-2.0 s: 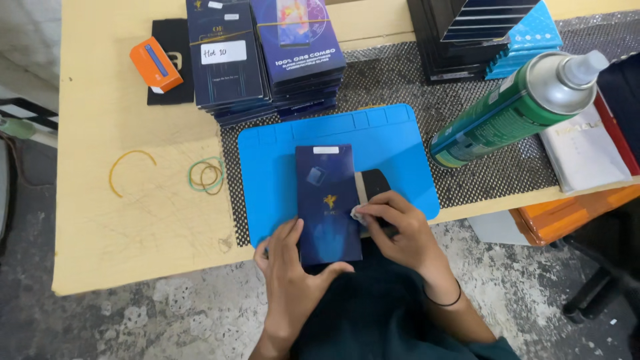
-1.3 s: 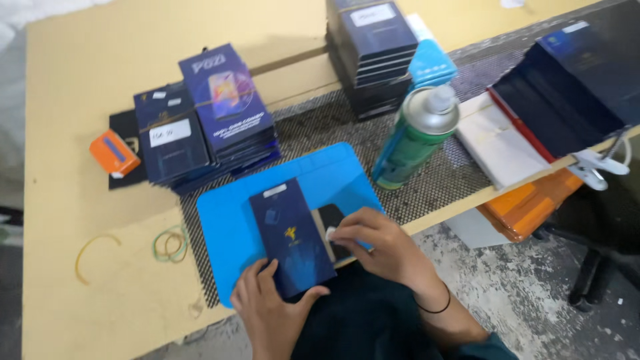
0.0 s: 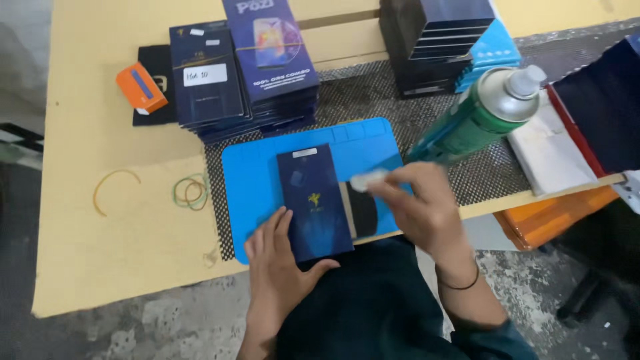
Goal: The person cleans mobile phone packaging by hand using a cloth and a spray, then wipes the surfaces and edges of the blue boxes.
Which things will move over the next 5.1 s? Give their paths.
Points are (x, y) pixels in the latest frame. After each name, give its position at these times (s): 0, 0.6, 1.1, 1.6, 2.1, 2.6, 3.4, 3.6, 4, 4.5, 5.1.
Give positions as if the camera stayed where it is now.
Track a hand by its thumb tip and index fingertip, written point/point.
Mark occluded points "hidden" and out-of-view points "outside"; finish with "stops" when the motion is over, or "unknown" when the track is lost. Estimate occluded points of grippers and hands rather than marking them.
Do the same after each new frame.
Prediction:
small white wiping cloth: (366, 181) (313, 259) (305, 203) (294, 254) (315, 198) (311, 228) (316, 169) (319, 187) (309, 203) (291, 185) (275, 161)
left hand: (336, 260)/(289, 211) (324, 252)/(290, 217) (323, 259)/(290, 215) (316, 259)/(289, 214) (317, 265)/(291, 219) (320, 264)/(297, 229) (321, 260)/(297, 227) (320, 256)/(297, 223) (319, 258)/(297, 223) (321, 261)/(295, 226) (319, 258)/(282, 235)
right hand: (383, 188)/(369, 181) (321, 259)/(327, 265) (316, 209)/(308, 213) (304, 254)/(303, 267) (328, 209)/(321, 211) (329, 232)/(311, 235) (335, 179)/(312, 173) (335, 185)/(323, 192) (322, 203)/(309, 212) (309, 187)/(296, 191) (294, 163)/(270, 163)

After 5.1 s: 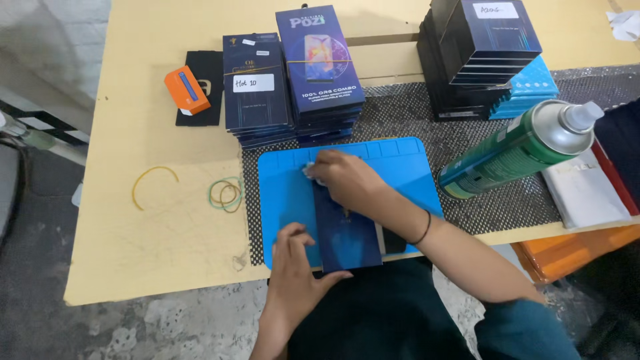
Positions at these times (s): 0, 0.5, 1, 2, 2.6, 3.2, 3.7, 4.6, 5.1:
small white wiping cloth: (310, 171) (306, 179) (317, 242) (353, 241) (394, 267) (356, 269) (344, 235) (347, 233) (355, 256)
left hand: (347, 271)/(312, 245) (347, 271)/(309, 247) (346, 272)/(312, 241) (351, 275)/(324, 238) (376, 272)/(347, 223) (366, 270)/(334, 239) (358, 265)/(337, 239) (361, 266)/(335, 241) (370, 268)/(334, 238)
right hand: (328, 175)/(305, 172) (323, 187)/(305, 184) (347, 253)/(316, 251) (378, 252)/(355, 250) (407, 266)/(395, 261) (359, 289)/(348, 283) (343, 242)/(341, 246) (337, 243)/(332, 241) (356, 276)/(344, 278)

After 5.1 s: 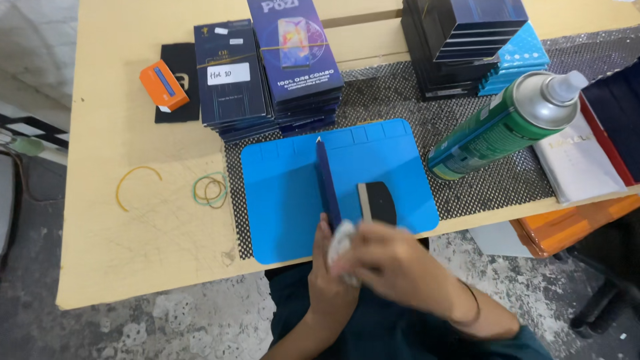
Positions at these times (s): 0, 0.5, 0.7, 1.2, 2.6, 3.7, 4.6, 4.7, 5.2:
dark blue phone screen box labelled A30 S: (330, 205) (332, 206) (323, 208) (359, 213) (340, 204) (334, 207) (339, 204) (332, 209) (333, 206)
small white wiping cloth: (342, 246) (344, 260) (354, 268) (385, 212) (328, 217) (328, 192) (330, 164) (325, 178) (345, 270)
left hand: (361, 256)/(323, 228) (361, 256)/(326, 231) (358, 260)/(317, 230) (370, 283)/(324, 230) (357, 243)/(332, 219) (351, 244)/(326, 219) (354, 241)/(330, 217) (353, 245)/(329, 219) (365, 259)/(337, 239)
right hand: (343, 266)/(331, 269) (340, 291)/(336, 282) (359, 276)/(350, 252) (384, 209)/(383, 204) (327, 221)/(328, 222) (328, 208)/(320, 207) (322, 171)/(320, 167) (320, 191)/(315, 185) (347, 292)/(345, 277)

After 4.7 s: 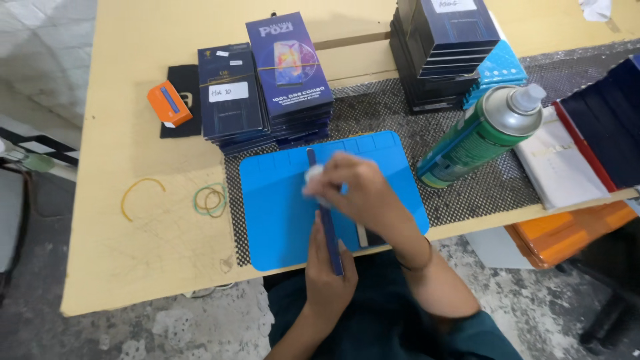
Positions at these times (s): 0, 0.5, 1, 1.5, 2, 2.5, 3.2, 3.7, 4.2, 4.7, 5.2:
dark blue phone screen box labelled A30 S: (324, 212) (324, 209) (339, 247) (329, 222) (346, 230) (334, 225) (298, 229) (358, 233) (339, 248) (339, 253) (342, 259)
small white wiping cloth: (315, 181) (333, 266) (355, 257) (346, 264) (340, 215) (334, 260) hidden hidden hidden (404, 260) (411, 280)
left hand: (344, 246)/(321, 221) (356, 259)/(329, 241) (363, 272)/(330, 255) (346, 294)/(311, 191) (373, 287)/(335, 194) (355, 249)/(327, 200) (220, 268)/(221, 205) (321, 265)/(291, 207) (351, 284)/(326, 268) (345, 284)/(339, 284) (358, 307)/(343, 315)
right hand: (311, 193)/(306, 188) (336, 287)/(334, 273) (355, 247)/(346, 235) (342, 260)/(345, 256) (339, 214)/(341, 201) (333, 267)/(330, 252) (378, 234)/(354, 222) (389, 252)/(371, 227) (368, 259)/(369, 245) (378, 273)/(377, 275) (374, 299)/(378, 274)

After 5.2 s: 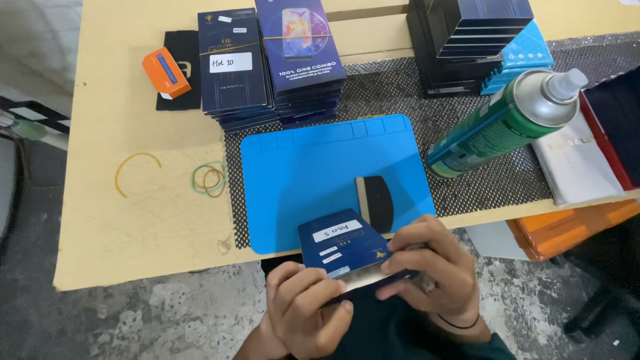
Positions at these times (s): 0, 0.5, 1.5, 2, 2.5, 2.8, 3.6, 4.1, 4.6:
small white wiping cloth: (420, 277) (424, 274) hidden hidden hidden hidden (415, 262) (420, 251) (407, 260)
left hand: (361, 300)/(345, 308) (366, 290)/(337, 307) (353, 289)/(344, 309) (351, 274)/(346, 302) (353, 279)/(344, 304) (357, 282)/(342, 313) (374, 294)/(349, 310) (347, 295)/(340, 290) (323, 286)/(317, 274)
right hand: (379, 294)/(385, 268) (373, 287)/(377, 269) (378, 287)/(372, 271) (387, 295)/(361, 268) (380, 291)/(354, 271) (378, 292)/(354, 270) (378, 290)/(381, 273) (378, 276)/(385, 258) (376, 267)/(380, 258)

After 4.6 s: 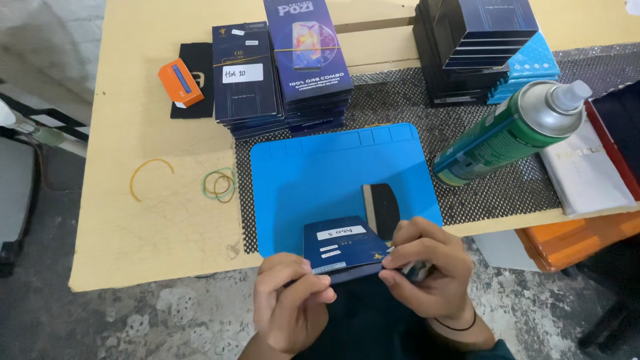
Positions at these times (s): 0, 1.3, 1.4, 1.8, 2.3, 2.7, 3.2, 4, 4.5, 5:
dark blue phone screen box labelled A30 S: (345, 248) (340, 248) (341, 246) (339, 247) (349, 238) (339, 243) stops
small white wiping cloth: (412, 264) (400, 258) (400, 255) (404, 258) (426, 258) (383, 228) (326, 237) (335, 226) (336, 228) (360, 227)
left hand: (330, 288)/(323, 276) (320, 281)/(316, 273) (320, 277)/(316, 270) (318, 266)/(314, 260) (327, 254)/(319, 243) (328, 261)/(305, 237) (321, 256)/(314, 233) (312, 244)/(317, 225) (318, 249)/(322, 227) (318, 243)/(324, 228)
right hand: (381, 270)/(385, 261) (377, 271)/(375, 259) (377, 266)/(375, 256) (372, 254)/(371, 256) (411, 256)/(402, 229) (372, 246)/(372, 228) (334, 262)/(315, 242) (323, 256)/(313, 238) (345, 253)/(322, 243) (373, 252)/(347, 236)

